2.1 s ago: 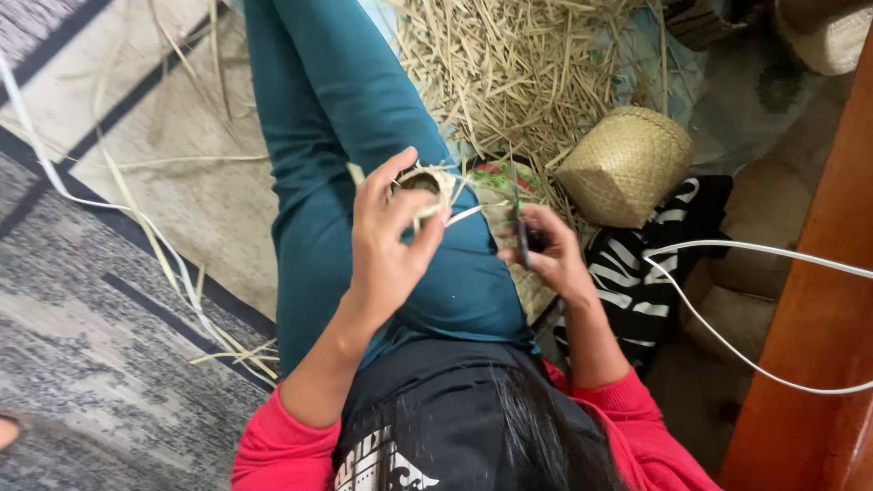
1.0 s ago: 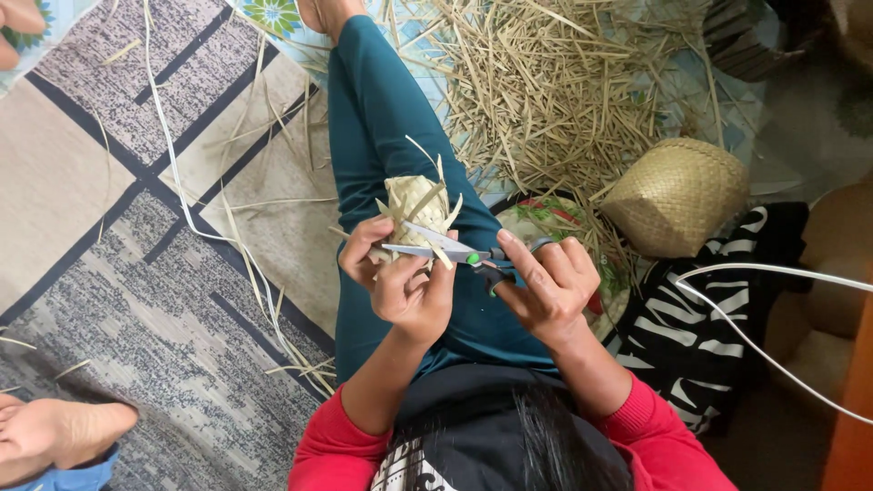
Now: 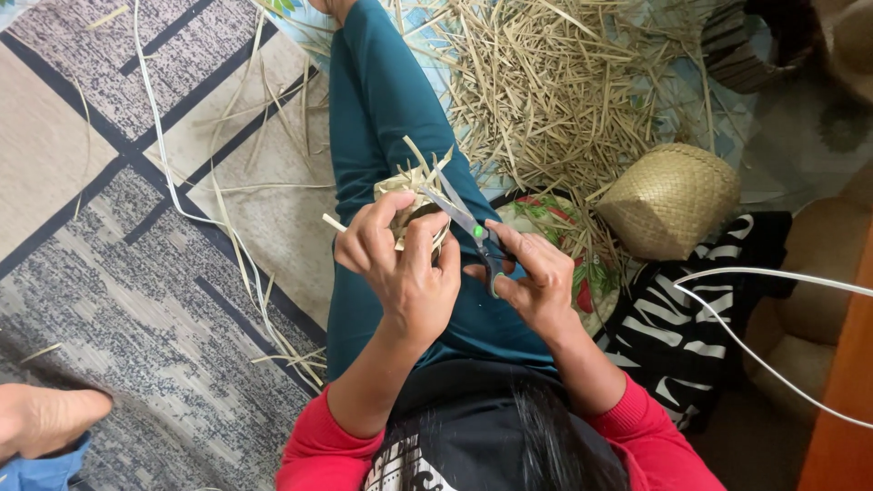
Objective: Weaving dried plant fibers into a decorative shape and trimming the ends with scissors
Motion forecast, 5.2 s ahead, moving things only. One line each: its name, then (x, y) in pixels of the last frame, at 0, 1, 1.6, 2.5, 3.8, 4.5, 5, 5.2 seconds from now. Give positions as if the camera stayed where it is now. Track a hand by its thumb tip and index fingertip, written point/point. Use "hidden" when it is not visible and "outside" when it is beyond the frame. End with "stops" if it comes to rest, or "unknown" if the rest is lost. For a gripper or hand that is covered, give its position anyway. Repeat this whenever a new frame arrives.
small woven fiber ornament: (411, 199) (416, 198) (437, 198) (446, 215) (447, 218) (451, 190) (465, 183) (444, 178)
scissors with black and green handles: (479, 232) (487, 231) (500, 238) (501, 267) (499, 266) (514, 236) (517, 184) (514, 181)
left hand: (432, 219)/(446, 226) (427, 221)/(453, 227) (449, 223)/(457, 240) (459, 248)/(457, 276) (461, 252)/(457, 274) (474, 215)/(479, 232) (466, 193)/(452, 176) (448, 194)/(432, 186)
right hand: (475, 264)/(489, 223) (471, 266)/(487, 218) (498, 252)/(513, 219) (533, 264)/(539, 239) (532, 264)/(534, 237) (551, 237)/(545, 212) (535, 218)/(542, 196) (534, 205)/(540, 182)

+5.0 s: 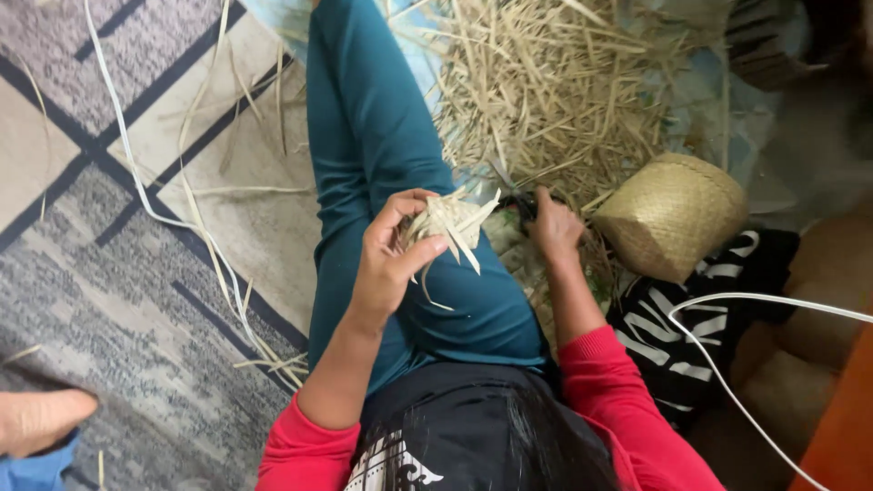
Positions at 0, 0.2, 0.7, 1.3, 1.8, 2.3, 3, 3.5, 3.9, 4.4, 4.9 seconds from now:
small woven fiber ornament: (443, 225) (423, 209) (427, 203) (433, 205) (435, 204) (433, 205) (429, 210) (435, 211) (439, 211) stops
scissors with black and green handles: (511, 190) (509, 185) (495, 176) stops
left hand: (444, 238)/(429, 216) (427, 228)/(411, 216) (430, 223)/(408, 221) (418, 215)/(415, 231) (417, 215)/(416, 232) (426, 216)/(421, 234) (425, 216)/(416, 232) (433, 226)/(425, 238) (435, 232)/(424, 236) (428, 231)/(423, 237) (431, 234)/(425, 229)
right hand: (528, 228)/(537, 204) (529, 212)/(537, 189) (538, 216)/(509, 198) (471, 241)/(444, 225) (476, 239)/(449, 225) (466, 238)/(444, 224) (460, 240)/(438, 229) (463, 239)/(441, 230) (469, 239)/(443, 230) (468, 235)/(447, 238) (472, 242)/(450, 235)

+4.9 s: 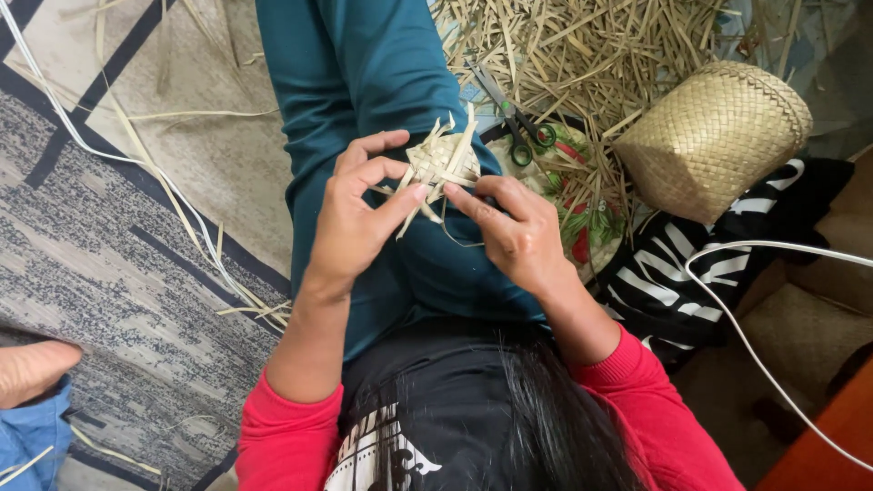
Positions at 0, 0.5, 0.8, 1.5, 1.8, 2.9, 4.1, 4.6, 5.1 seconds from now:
left hand: (424, 190)/(415, 183) (428, 189)/(419, 188) (439, 182)/(430, 190) (430, 183)/(426, 195) (431, 187)/(421, 198) (425, 185)/(421, 192) (433, 182)/(426, 195) (429, 181)/(427, 199) (436, 177)/(430, 194)
right hand: (476, 201)/(447, 192) (497, 202)/(458, 185) (498, 207)/(460, 187) (483, 203)/(448, 184) (472, 199)/(448, 185) (493, 202)/(453, 187) (488, 205)/(453, 191) (489, 214)/(456, 204) (482, 200)/(456, 191)

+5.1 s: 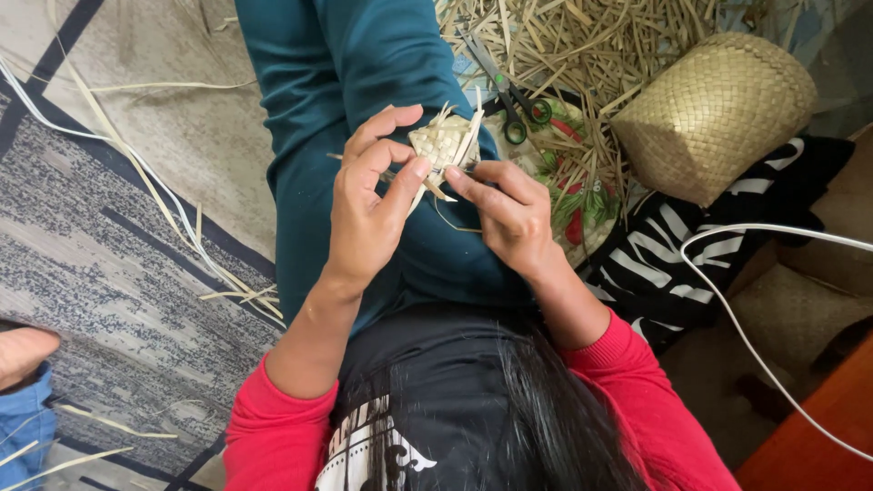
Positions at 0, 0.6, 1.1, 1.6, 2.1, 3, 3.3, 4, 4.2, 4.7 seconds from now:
small woven fiber ornament: (445, 147) (442, 148) (443, 148) (443, 149) (447, 161) (440, 168) stops
scissors with black and green handles: (501, 83) (501, 83) (501, 83) (501, 83) (501, 83) (557, 182) (498, 229) (492, 225) (494, 229) (523, 126)
thin black-handled weaving tool: (464, 172) (459, 172) (456, 173) (455, 171) (468, 207) stops
left hand: (425, 157)/(418, 175) (425, 167)/(417, 181) (421, 215)/(431, 219) (414, 178)/(414, 177) (414, 192)/(420, 192) (415, 205)/(420, 200) (421, 223)/(425, 213) (413, 233)/(421, 221) (417, 238)/(424, 228) (407, 210)/(408, 196)
right hand: (475, 182)/(447, 172) (464, 180)/(444, 175) (466, 180)/(450, 172) (467, 177)/(451, 170) (533, 126)/(541, 120) (558, 239)/(568, 186) (531, 276)/(526, 203) (537, 257)/(529, 209) (543, 256)/(533, 212) (535, 171)/(547, 140)

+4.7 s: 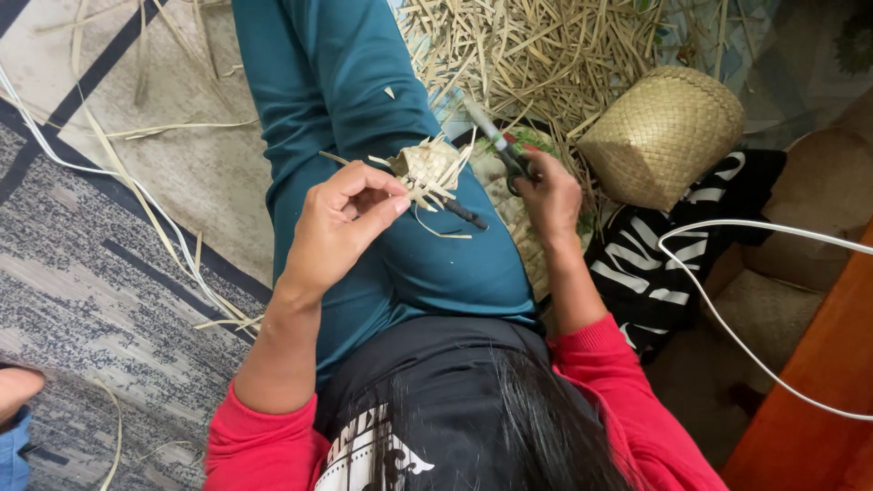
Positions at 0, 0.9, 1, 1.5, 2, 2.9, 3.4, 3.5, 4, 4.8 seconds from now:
thin black-handled weaving tool: (458, 210) (458, 210) (458, 210) (456, 196) (455, 195) (459, 197) (465, 192) (464, 198) (455, 186) (447, 196)
left hand: (405, 203)/(405, 190) (399, 186)/(401, 179) (398, 182)/(402, 177) (407, 175)/(411, 172) (408, 175)/(409, 171) (443, 197)/(426, 192) (416, 182)/(388, 167) (411, 184)/(400, 182) (407, 178)/(398, 188) (403, 196)/(406, 174)
right hand: (514, 183)/(522, 154) (494, 170)/(491, 152) (477, 194)/(487, 175) (447, 203)/(453, 186) (447, 203)/(450, 189) (458, 200)/(456, 185) (456, 195)/(453, 182) (450, 198)/(451, 186) (453, 201)/(435, 186) (464, 203)/(443, 187)

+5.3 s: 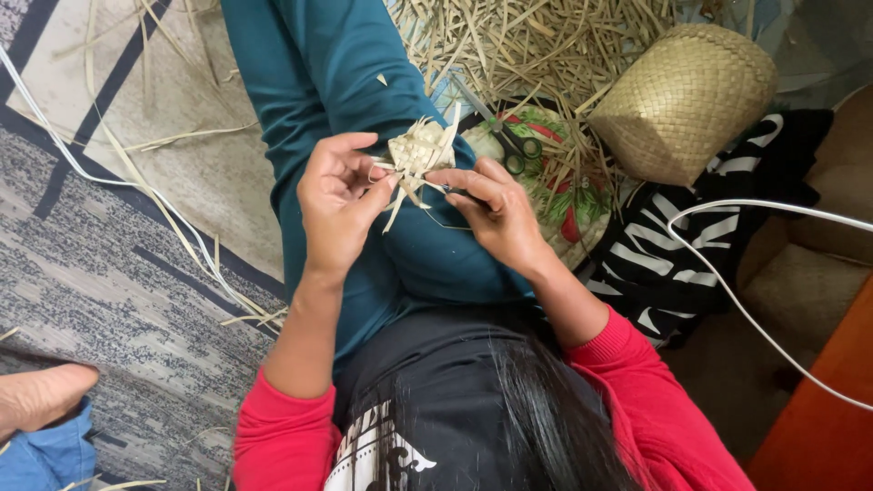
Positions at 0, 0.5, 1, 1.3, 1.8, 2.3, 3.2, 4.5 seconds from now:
thin black-handled weaving tool: (441, 188) hidden hidden hidden hidden hidden (468, 196) (480, 200)
left hand: (393, 178)/(371, 136) (400, 176)/(374, 138) (411, 162)/(390, 183) (410, 159)/(395, 183) (411, 161)/(395, 182) (407, 159)/(389, 182) (412, 165)/(394, 183) (408, 171)/(386, 194)
right hand: (448, 195)/(432, 174) (453, 192)/(430, 173) (462, 184)/(428, 175) (453, 190)/(429, 174) (467, 194)/(444, 183) (474, 187)/(450, 186) (467, 197)/(451, 187) (470, 205)/(473, 192)

